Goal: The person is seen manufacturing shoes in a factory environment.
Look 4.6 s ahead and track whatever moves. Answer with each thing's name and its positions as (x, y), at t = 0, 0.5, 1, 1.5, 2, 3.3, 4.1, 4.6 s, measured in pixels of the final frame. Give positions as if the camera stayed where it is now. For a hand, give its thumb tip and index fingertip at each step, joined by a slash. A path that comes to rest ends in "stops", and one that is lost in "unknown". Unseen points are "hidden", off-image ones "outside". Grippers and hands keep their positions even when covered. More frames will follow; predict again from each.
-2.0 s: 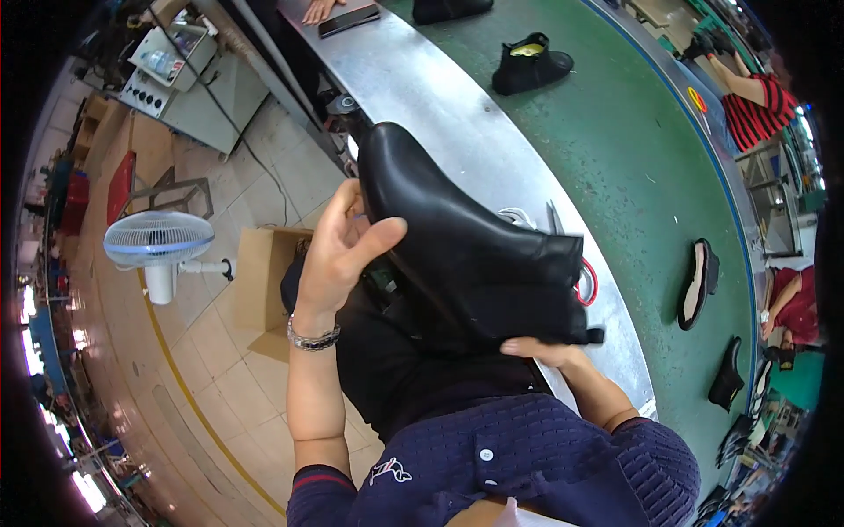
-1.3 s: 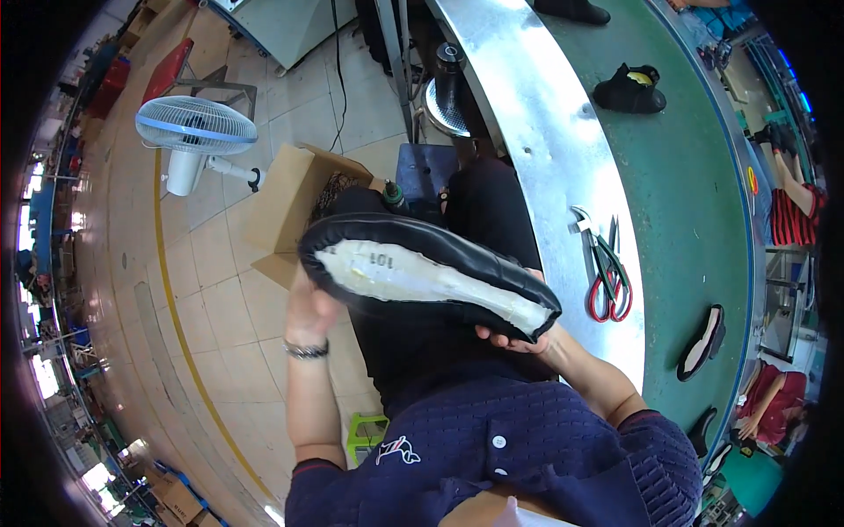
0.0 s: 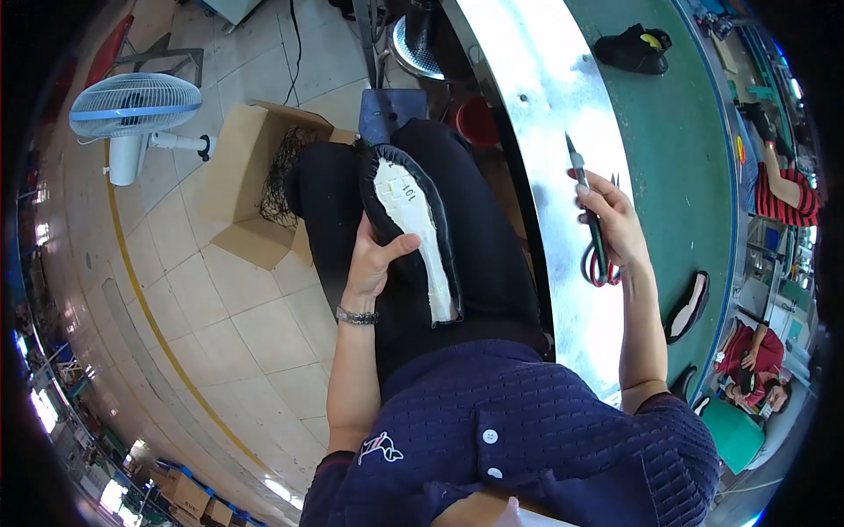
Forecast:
black ankle boot: (411, 235) (413, 234) (417, 229) (421, 231) (418, 233) (425, 234) stops
green-handled lasting pliers: (587, 204) (464, 193) (492, 194) (446, 133) (408, 140) (438, 231) (462, 209) (444, 218)
left hand: (418, 237)/(395, 191) (423, 237)/(403, 189) (432, 241)/(410, 187) (436, 245)/(410, 182) (433, 244)/(405, 182) (384, 220)/(393, 197) (401, 212)/(393, 194) (386, 193)/(397, 184)
right hand: (577, 195)/(571, 183) (471, 204)/(462, 153) (485, 237)/(480, 165) (462, 93)/(451, 139) (421, 97)/(426, 144) (462, 257)/(431, 212) (474, 224)/(450, 188) (463, 242)/(445, 199)

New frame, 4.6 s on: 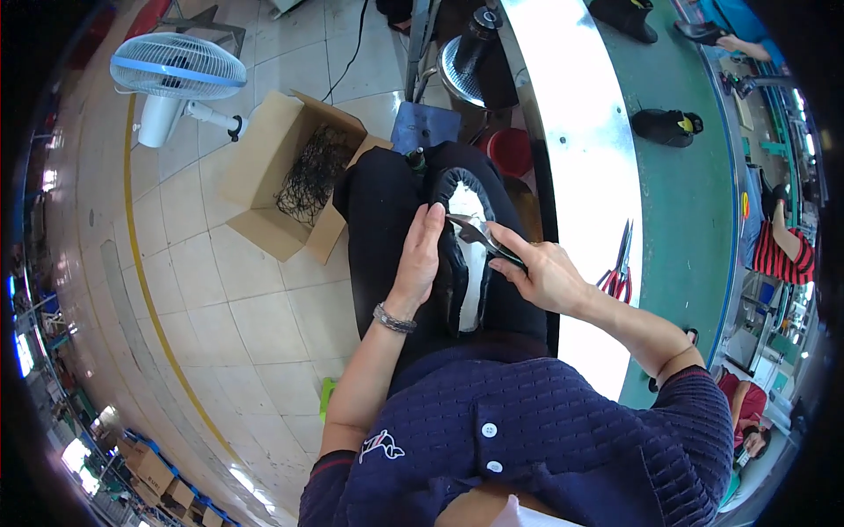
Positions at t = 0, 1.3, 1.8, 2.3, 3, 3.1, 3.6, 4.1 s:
black ankle boot: (463, 250) (494, 257) (658, 234) (621, 211) (501, 233) (494, 233) (480, 280) (492, 294)
green-handled lasting pliers: (488, 240) (597, 235) stops
left hand: (432, 208)/(436, 200) (530, 180)/(518, 128) (756, 400)/(813, 205) (507, 295)/(483, 261) (479, 272)/(474, 203) (477, 273)/(470, 202) (467, 313)/(466, 225) (499, 275)/(476, 221)
right hand: (498, 264)/(488, 223) (576, 247)/(587, 215) (544, 352)/(523, 260) (612, 306)/(611, 236) (499, 282)/(550, 204) (492, 282)/(541, 202) (484, 332)/(499, 252) (509, 340)/(498, 228)

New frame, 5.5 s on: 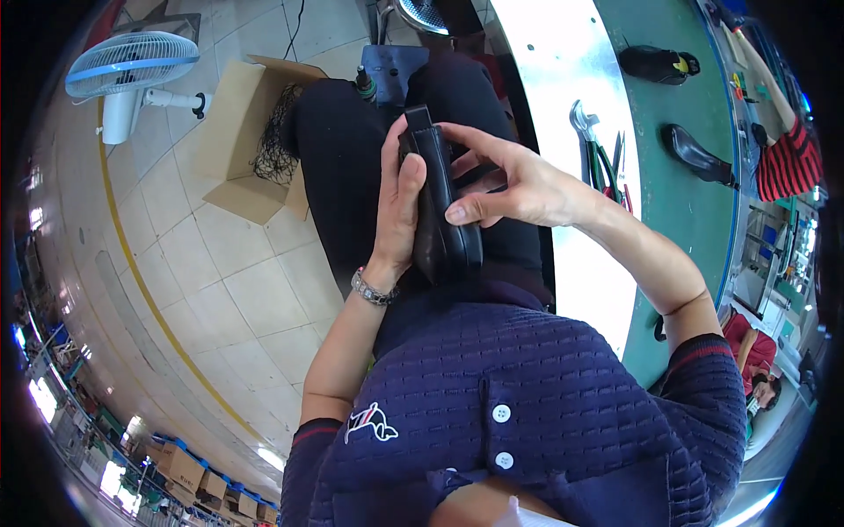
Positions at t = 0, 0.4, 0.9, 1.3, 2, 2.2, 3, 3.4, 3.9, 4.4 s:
black ankle boot: (439, 204) (435, 184) (436, 200) (456, 212) (518, 219) (526, 197) (644, 183) (707, 219) (695, 225) (695, 225)
black ankle boot: (658, 65) (658, 65) (658, 65) (658, 65) (658, 65) (658, 65) (658, 65) (658, 65) (678, 88) (557, 132)
left hand: (411, 158)/(412, 124) (402, 139)/(405, 118) (404, 162)/(409, 134) (451, 201)/(385, 139) (416, 152)/(449, 128) (451, 270)/(464, 106) (635, 281)/(676, 284) (585, 211)/(601, 177) (518, 188)/(526, 144) (519, 195)/(506, 70)
right hand: (451, 222)/(438, 135) (457, 257)/(457, 141) (467, 276)/(463, 189) (464, 279)/(479, 209) (581, 252)/(570, 202) (611, 222)/(579, 187) (662, 207)/(628, 183) (700, 195)/(718, 206) (706, 85)/(702, 94) (654, 24)/(649, 78)

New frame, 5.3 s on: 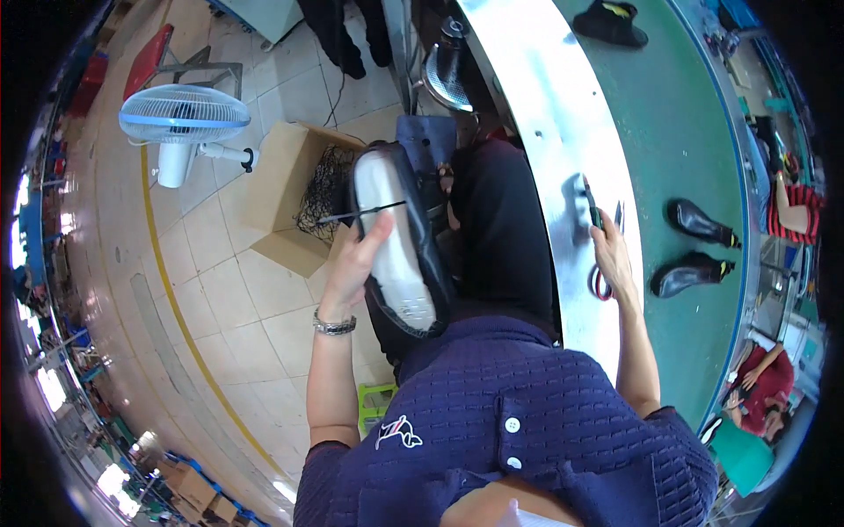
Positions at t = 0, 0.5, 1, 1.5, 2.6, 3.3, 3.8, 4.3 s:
black ankle boot: (398, 240) (421, 224) (425, 223) (420, 229) (416, 224) (423, 229) (413, 230) (406, 241)
green-handled lasting pliers: (592, 213) (462, 202) (458, 189) (454, 180) (453, 161) (560, 182) stops
red-handled scissors: (609, 270) (609, 270) (609, 270) (609, 270) (609, 270) (615, 268) (474, 275) (453, 268)
thin black tie strap: (369, 211) (398, 199) (413, 202) (408, 205) (399, 196) (400, 193) (400, 194) (356, 224)
left hand: (384, 216)/(387, 207) (401, 195)/(372, 154) (397, 164)/(392, 148) (393, 156)/(389, 147) (377, 183)/(361, 154) (387, 197)/(386, 191) (385, 200)/(383, 197) (313, 244)/(315, 233)
right hand: (595, 230)/(596, 213) (463, 209)/(456, 164) (452, 204)/(442, 156) (472, 198)/(451, 155) (467, 191)/(456, 128) (605, 286)/(620, 282) (504, 280)/(475, 302) (446, 277)/(455, 302)

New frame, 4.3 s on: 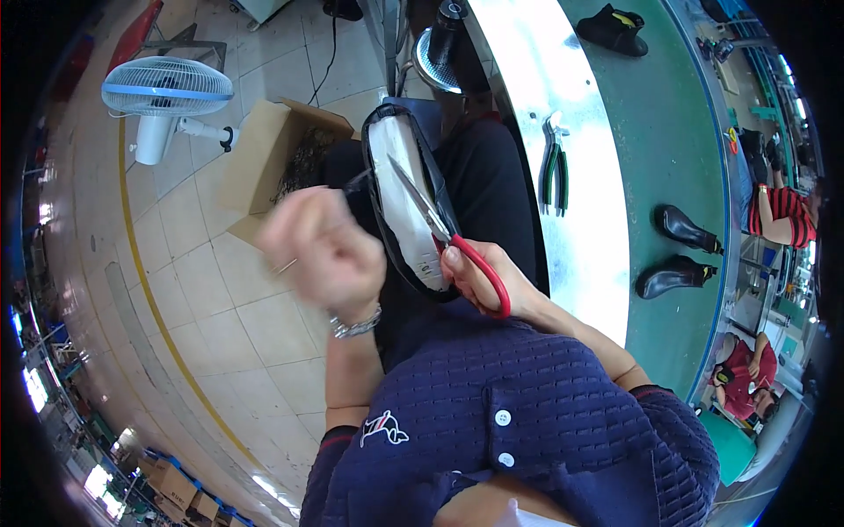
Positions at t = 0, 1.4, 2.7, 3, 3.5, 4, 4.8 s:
black ankle boot: (410, 202) (455, 113) (453, 115) (457, 115) (455, 114) (447, 116) (469, 112)
green-handled lasting pliers: (554, 162) (573, 183) (556, 53) (551, 82) (555, 72) (520, 71) (514, 139)
red-handled scissors: (451, 240) (595, 239) stops
left hand: (308, 202)/(309, 191) (472, 91)/(469, 75) (485, 139)/(477, 84) (490, 137)/(480, 86) (489, 136)/(475, 87) (487, 127)/(474, 90) (453, 115)/(441, 73)
right hand: (441, 251)/(447, 279) (555, 181)/(548, 170) (531, 101)/(518, 63) (528, 101)/(525, 66) (531, 89)/(528, 56) (523, 104)/(518, 59) (506, 150)/(492, 116)

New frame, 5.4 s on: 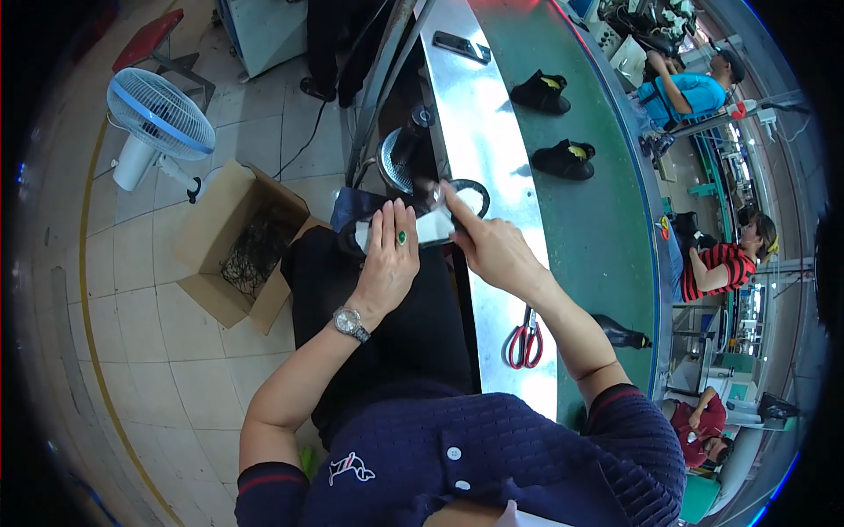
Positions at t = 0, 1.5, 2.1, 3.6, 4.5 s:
black ankle boot: (417, 221) (408, 240) (363, 297) stops
green-handled lasting pliers: (446, 211) (455, 186) (378, 315) (359, 234) (372, 284)
left hand: (399, 247)/(408, 208) (375, 265)/(375, 201) (336, 316)/(332, 305) (351, 274)/(343, 243) (351, 305)/(344, 264)
right hand: (455, 238)/(451, 183) (458, 218)/(458, 179) (404, 333)/(369, 294) (389, 255)/(351, 219) (410, 305)/(364, 267)

